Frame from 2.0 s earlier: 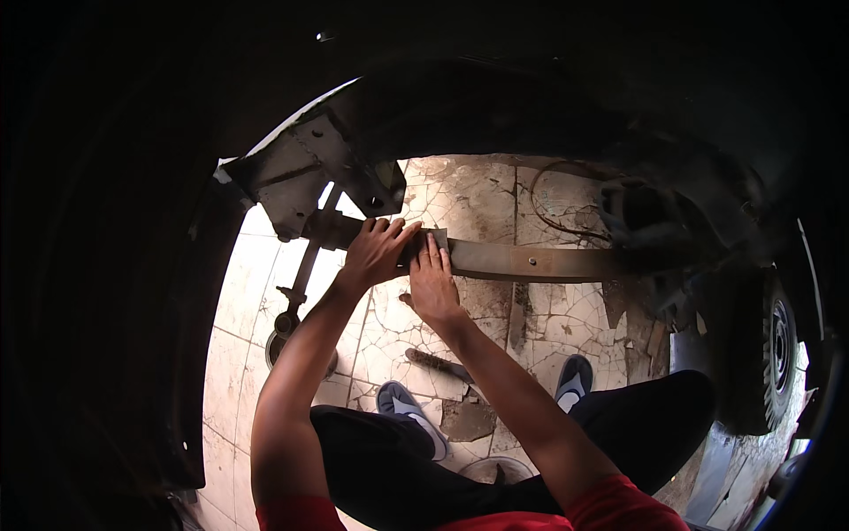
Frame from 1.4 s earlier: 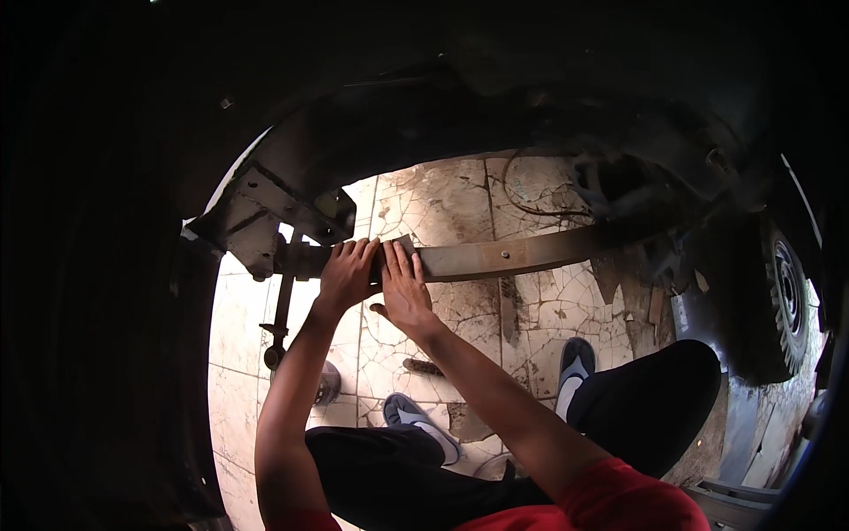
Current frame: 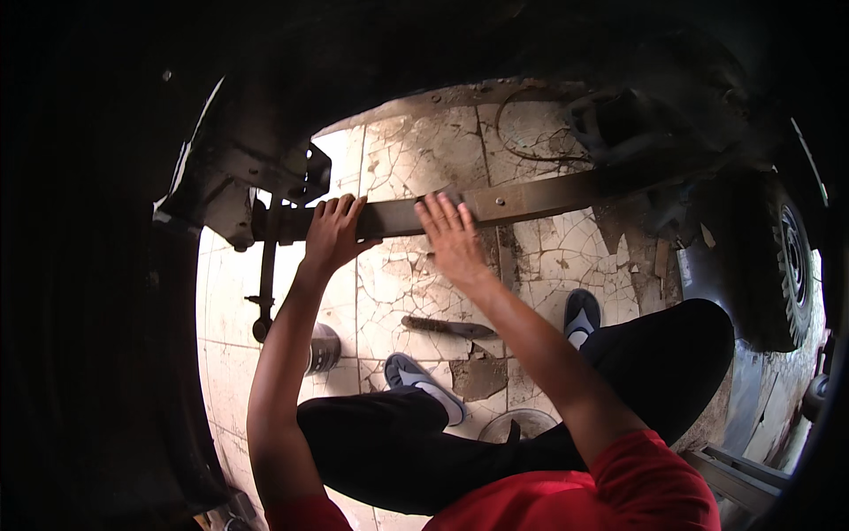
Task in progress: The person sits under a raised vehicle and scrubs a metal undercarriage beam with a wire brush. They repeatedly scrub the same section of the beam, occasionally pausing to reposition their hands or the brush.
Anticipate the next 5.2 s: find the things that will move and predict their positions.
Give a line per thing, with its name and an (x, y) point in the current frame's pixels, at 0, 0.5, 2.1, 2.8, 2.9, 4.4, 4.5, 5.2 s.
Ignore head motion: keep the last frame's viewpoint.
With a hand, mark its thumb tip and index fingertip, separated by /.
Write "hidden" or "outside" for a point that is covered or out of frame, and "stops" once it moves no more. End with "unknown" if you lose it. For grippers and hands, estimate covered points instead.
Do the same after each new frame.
folded piece of sandpaper: (443, 202) (412, 200) (435, 195) (424, 206) (434, 208) (398, 207) stops
right hand: (435, 242)/(420, 201) (403, 256)/(391, 205) (427, 230)/(405, 192) (419, 254)/(406, 207) (429, 256)/(418, 208) (403, 258)/(392, 205) (400, 256)/(388, 204) (396, 233)/(374, 200)

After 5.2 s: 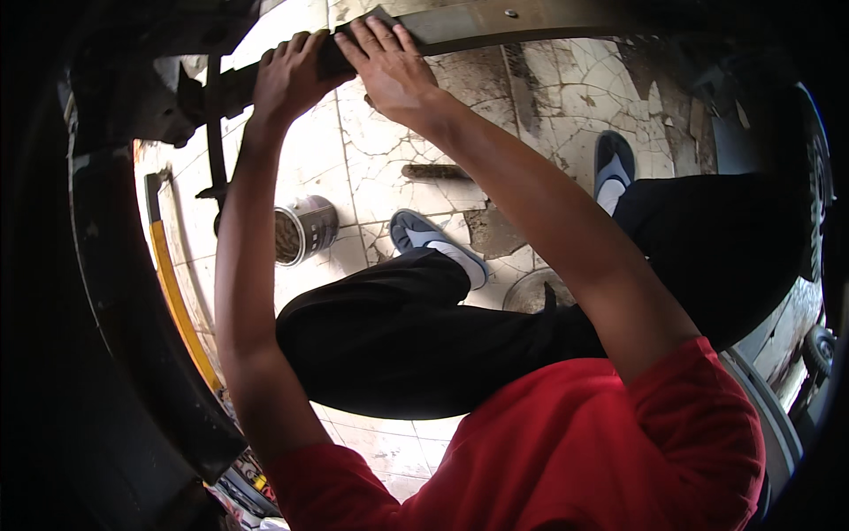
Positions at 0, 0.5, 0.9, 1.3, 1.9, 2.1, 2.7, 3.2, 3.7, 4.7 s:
folded piece of sandpaper: (369, 25) (422, 17) (420, 86) (460, 233) (466, 228) (468, 228) (439, 34) (427, 14) (490, 12) (521, 10)
left hand: (348, 75)/(326, 28) (348, 73)/(327, 25) (348, 75)/(325, 28) (379, 76)/(376, 41) (452, 231)/(455, 202) (455, 223)/(461, 198) (397, 70)/(416, 61) (452, 58)/(423, 24) (497, 44)/(486, 13) (531, 40)/(512, 9)
right hand: (380, 64)/(345, 31) (414, 63)/(388, 16) (429, 120)/(399, 100) (526, 122)/(502, 100) (632, 77)/(591, 33) (622, 63)/(581, 22) (574, 86)/(542, 40) (598, 59)/(567, 15) (592, 41)/(567, 7) (590, 42)/(572, 13)

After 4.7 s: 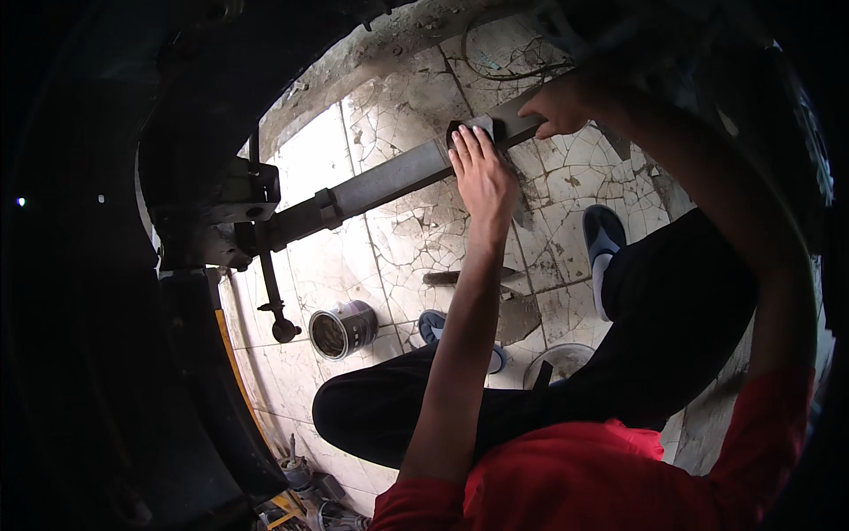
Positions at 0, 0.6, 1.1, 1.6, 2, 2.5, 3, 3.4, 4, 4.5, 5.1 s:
right hand: (540, 136)/(523, 111) (556, 127)/(530, 97) (567, 127)/(530, 87) (558, 123)/(523, 96) (566, 118)/(534, 88) (571, 123)/(526, 82) (568, 122)/(527, 85) stops

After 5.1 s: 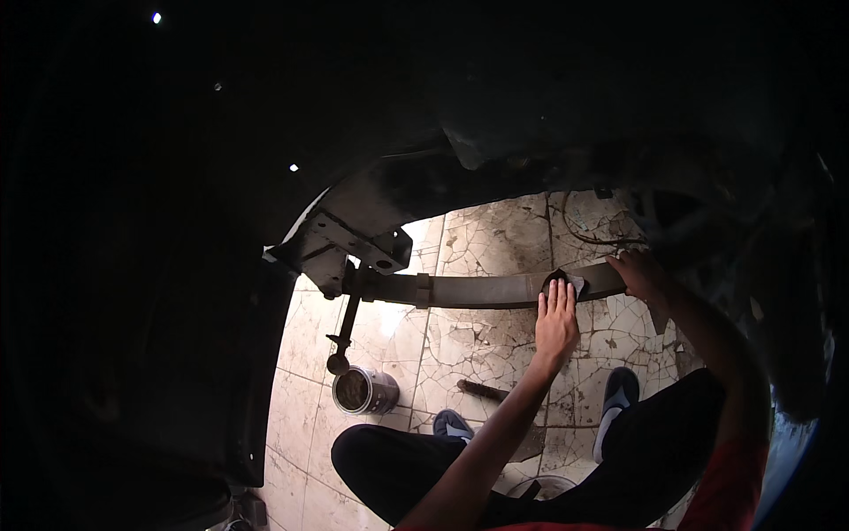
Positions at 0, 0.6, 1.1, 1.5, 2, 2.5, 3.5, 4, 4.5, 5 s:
folded piece of sandpaper: (564, 284) (570, 282) (552, 280) (542, 281) (545, 277) (544, 276) (543, 270) (550, 279) (558, 285) (552, 281)
left hand: (568, 312)/(565, 282) (570, 309)/(566, 279) (559, 311)/(556, 278) (557, 310)/(550, 278) (556, 298)/(550, 273) (556, 305)/(551, 276) (555, 290)/(548, 268) (561, 300)/(554, 277) (562, 308)/(556, 285) (559, 307)/(556, 280)

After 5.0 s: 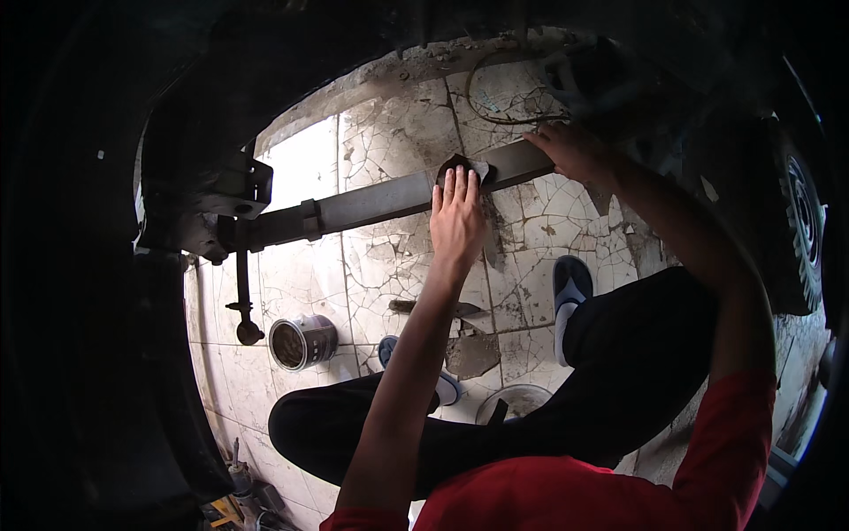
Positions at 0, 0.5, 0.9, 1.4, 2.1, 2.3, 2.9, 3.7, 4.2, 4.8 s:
folded piece of sandpaper: (463, 171) (467, 163) (469, 166) (462, 160) (449, 165) (454, 164) (476, 171) (507, 114) (448, 225) (484, 153)
left hand: (477, 199)/(468, 168) (483, 188)/(471, 159) (484, 190)/(475, 161) (476, 185)/(467, 156) (468, 188)/(455, 163) (467, 191)/(457, 163) (485, 204)/(478, 172) (391, 199)/(389, 170) (335, 190)/(326, 178) (316, 193)/(322, 181)
right hand: (558, 171)/(528, 132) (556, 159)/(530, 132) (556, 166)/(529, 133) (555, 160)/(528, 133) (556, 165)/(528, 133) (558, 168)/(528, 131) (559, 170)/(530, 132) (526, 128)/(510, 119) (483, 244)/(454, 223) (461, 200)/(431, 175)

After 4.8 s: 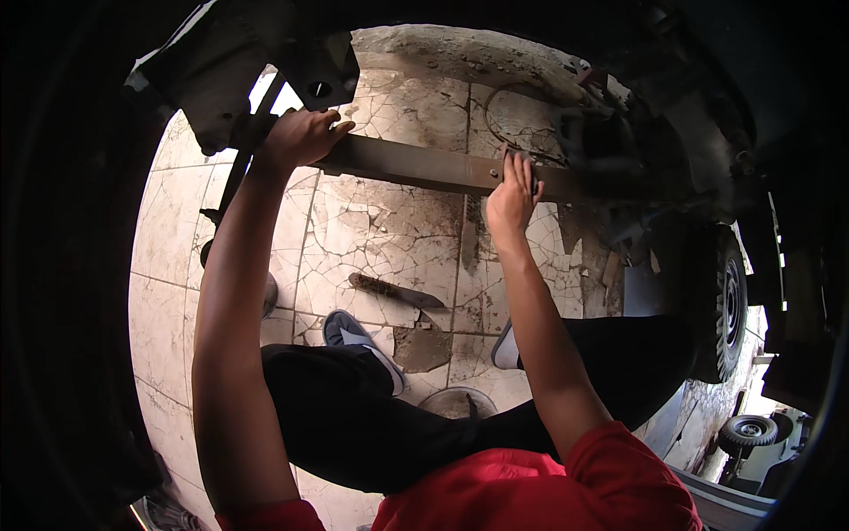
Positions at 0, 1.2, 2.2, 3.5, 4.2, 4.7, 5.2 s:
folded piece of sandpaper: (517, 165) (476, 170) (476, 176) (507, 181) (514, 177) (507, 176) (521, 178)
left hand: (328, 133)/(337, 124) (366, 146)/(351, 145) (365, 185)/(362, 133) (388, 188)/(384, 137) stops
right hand: (478, 196)/(460, 163) (453, 214)/(462, 163) (457, 225)/(462, 169) (480, 231)/(498, 177) (487, 222)/(500, 165) (471, 219)/(498, 171) (484, 220)/(503, 166)

